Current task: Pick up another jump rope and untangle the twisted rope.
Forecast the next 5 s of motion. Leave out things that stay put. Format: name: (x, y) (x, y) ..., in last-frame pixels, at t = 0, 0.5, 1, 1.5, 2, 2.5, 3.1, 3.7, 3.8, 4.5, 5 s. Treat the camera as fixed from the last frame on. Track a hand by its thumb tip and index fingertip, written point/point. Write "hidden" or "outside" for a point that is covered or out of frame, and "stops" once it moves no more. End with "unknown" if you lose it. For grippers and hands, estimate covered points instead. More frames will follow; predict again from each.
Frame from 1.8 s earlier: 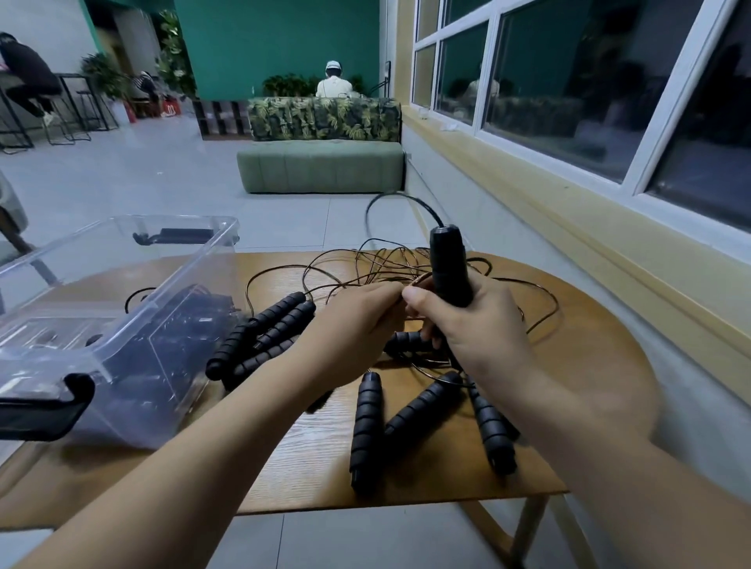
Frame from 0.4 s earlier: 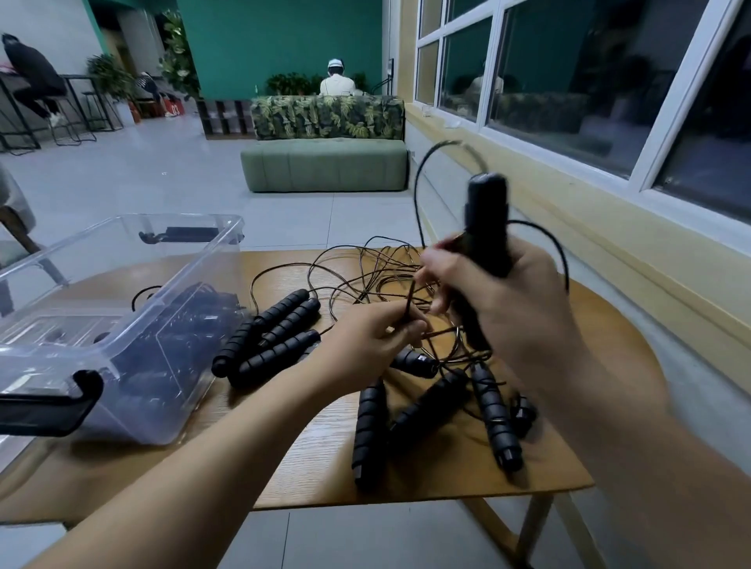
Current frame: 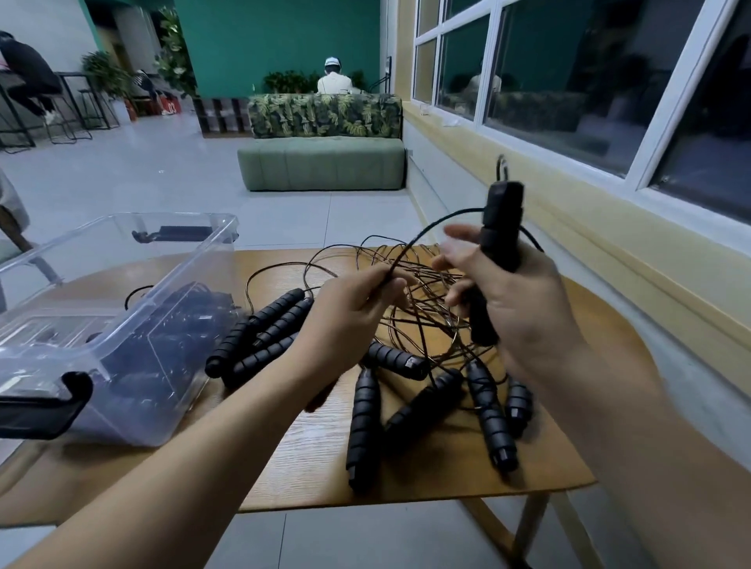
black jump rope with foam handles: (499, 244) (466, 258) (541, 228) (492, 250) (457, 270) (553, 222) (472, 258) (514, 241) (499, 246) (457, 279) (525, 238)
left hand: (397, 280)/(411, 283) (425, 309)/(427, 318) (388, 260)/(390, 259) (412, 272)/(410, 278) (416, 310)/(410, 306) (396, 278)/(391, 276) (426, 308)/(414, 315) (412, 281)/(398, 285) (417, 282)/(403, 290) (427, 308)/(422, 299) (410, 295)/(396, 297)
right hand: (451, 246)/(449, 238) (421, 273)/(430, 280) (484, 222)/(482, 223) (446, 245)/(455, 227) (413, 281)/(416, 287) (496, 217)/(496, 209) (425, 267)/(428, 279) (461, 236)/(458, 233) (445, 240)/(446, 233) (421, 289)/(427, 290) (472, 240)/(473, 246)

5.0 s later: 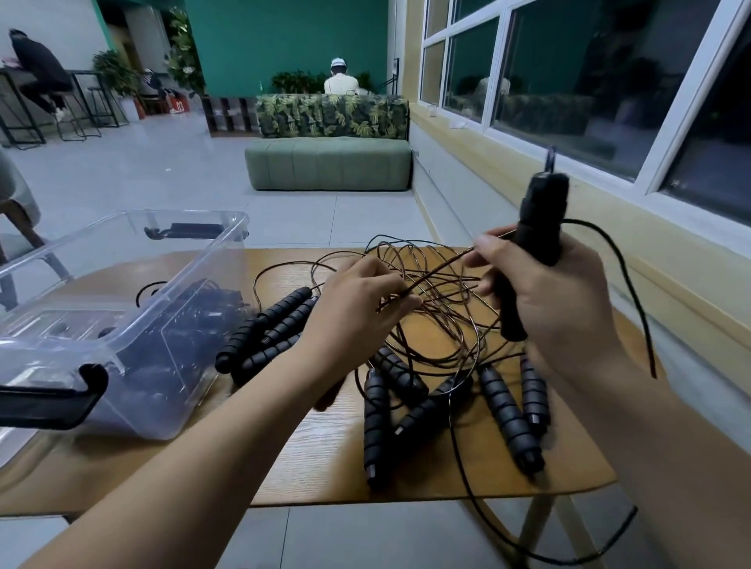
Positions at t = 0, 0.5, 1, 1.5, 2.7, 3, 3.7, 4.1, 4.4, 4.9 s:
black jump rope with foam handles: (537, 241) (480, 267) (523, 244) (497, 255) (515, 250) (476, 271) (551, 236) (464, 281) (477, 274) (520, 250)
left hand: (420, 295)/(406, 298) (439, 288)/(426, 295) (430, 302)/(421, 304) (430, 282)/(421, 283) (429, 275)/(417, 282) (447, 300)/(436, 314) (410, 289)/(398, 303) (424, 297)/(412, 312) (427, 302)/(408, 315) (425, 286)/(404, 304)
right hand: (484, 242)/(485, 248) (437, 275)/(439, 273) (466, 248)/(467, 257) (444, 261)/(448, 243) (465, 246)/(465, 240) (438, 278)/(443, 288) (498, 225)/(496, 222) (431, 290)/(442, 309) (432, 282)/(442, 304) (465, 254)/(469, 251)

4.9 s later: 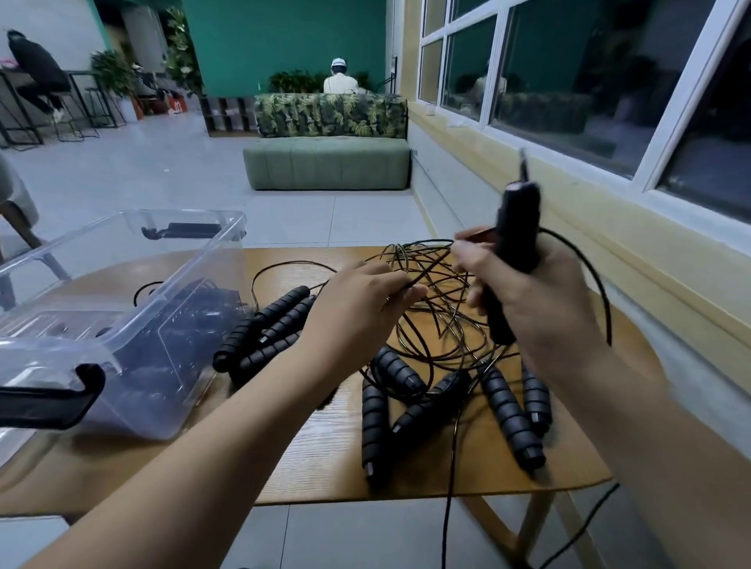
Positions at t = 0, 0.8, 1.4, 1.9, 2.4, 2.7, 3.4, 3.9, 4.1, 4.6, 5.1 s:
black jump rope with foam handles: (516, 246) (528, 238) (462, 275) (478, 266) (515, 243) (463, 276) (563, 223) (500, 253) (511, 249) (523, 243) (512, 248)
left hand: (421, 283)/(401, 302) (410, 286)/(408, 290) (428, 291)/(429, 296) (413, 298)/(411, 310) (419, 281)/(413, 295) (430, 298)/(424, 312) (409, 278)/(408, 289) (422, 284)/(411, 238) (409, 262)/(394, 243) (446, 277)/(426, 252) (436, 290)/(419, 269)
right hand: (461, 250)/(465, 248) (473, 245)/(471, 251) (428, 281)/(434, 291) (430, 273)/(431, 287) (461, 250)/(464, 244) (424, 283)/(429, 293) (503, 218)/(500, 217) (455, 257)/(458, 266) (466, 252)/(467, 259) (475, 245)/(475, 251) (465, 256)/(467, 263)

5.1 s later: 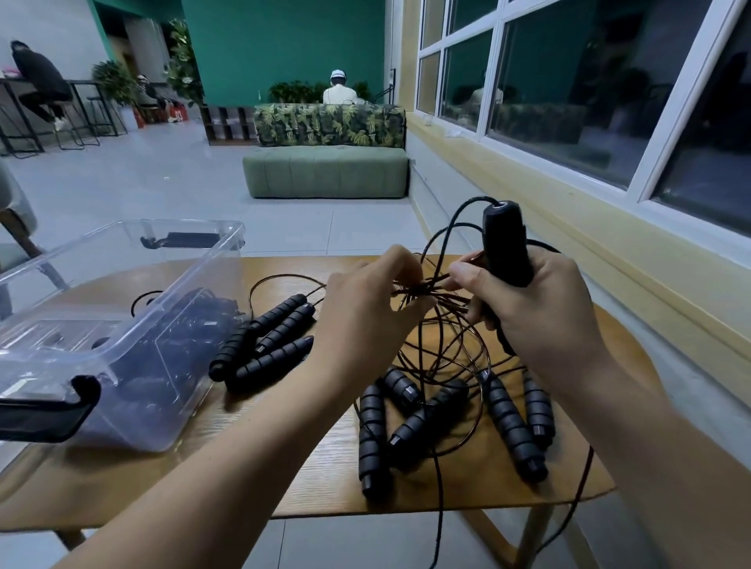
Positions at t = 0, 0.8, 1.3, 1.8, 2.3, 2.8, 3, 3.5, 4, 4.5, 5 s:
black jump rope with foam handles: (508, 260) (505, 259) (554, 241) (595, 229) (554, 259) (503, 280) (557, 249) (515, 268) (535, 263) (522, 269) (507, 280)
left hand: (433, 301)/(416, 281) (427, 280)/(429, 295) (421, 295)/(412, 293) (363, 267)/(353, 252) (389, 264)/(371, 286) (431, 280)/(412, 295) (419, 275)/(411, 293) (413, 286)/(393, 258) (376, 264)/(384, 278) (416, 257)/(453, 276) (419, 309)/(422, 291)
right hand: (461, 269)/(463, 275) (457, 267)/(463, 282) (505, 239)/(502, 251) (542, 218)/(534, 227) (515, 235)/(497, 245) (453, 271)/(451, 241) (501, 232)/(503, 210) (468, 265)/(466, 274) (490, 263)/(489, 270) (476, 271)/(476, 273) (461, 282)/(460, 285)

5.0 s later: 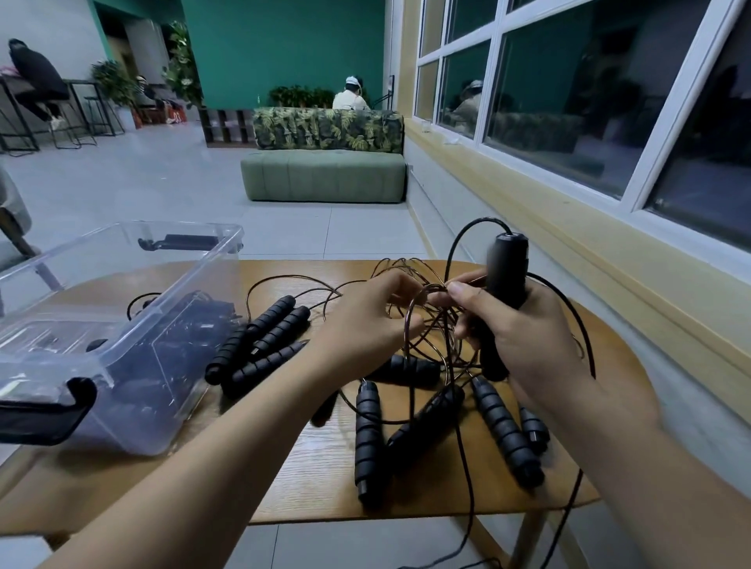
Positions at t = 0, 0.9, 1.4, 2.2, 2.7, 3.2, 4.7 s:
black jump rope with foam handles: (505, 287) (599, 245) (585, 255) (624, 249) (607, 251) (568, 263) (561, 265)
left hand: (417, 315)/(420, 297) (416, 300)/(421, 317) (451, 286)/(444, 295) (411, 244)/(404, 251) (437, 278)/(470, 225) (511, 269)/(496, 264) (471, 305)/(464, 303)
right hand: (459, 289)/(458, 292) (547, 237)/(544, 243) (532, 249)/(527, 259) (571, 235)/(568, 244) (544, 244)/(551, 251) (510, 266)/(516, 268) (510, 258)/(509, 271)

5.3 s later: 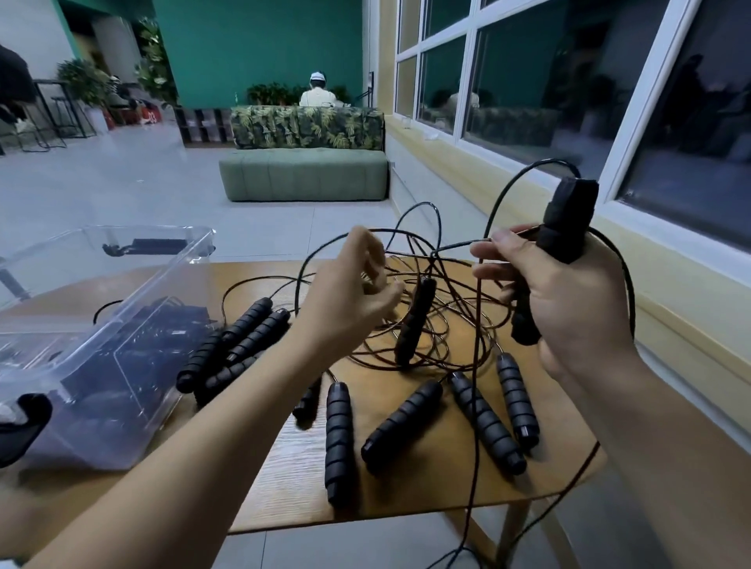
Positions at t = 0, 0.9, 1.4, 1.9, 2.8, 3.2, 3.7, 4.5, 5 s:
black jump rope with foam handles: (560, 241) (562, 244) (561, 245) (588, 236) (612, 226) (611, 226) (596, 229) (605, 227) (589, 233)
left hand: (399, 285)/(382, 268) (434, 345)/(422, 306) (453, 359)/(437, 331) (398, 316)/(398, 294) (443, 357)/(420, 324) (445, 360)/(419, 314) (459, 366)/(449, 332) (480, 345)/(452, 347) (468, 340)/(432, 340)
right hand: (502, 232)/(501, 239) (504, 236)/(502, 242) (504, 237)/(500, 245) (528, 227)/(525, 234) (552, 214)/(549, 223) (551, 213)/(551, 221) (535, 221)/(532, 227) (543, 216)/(543, 223) (527, 223)/(527, 231)

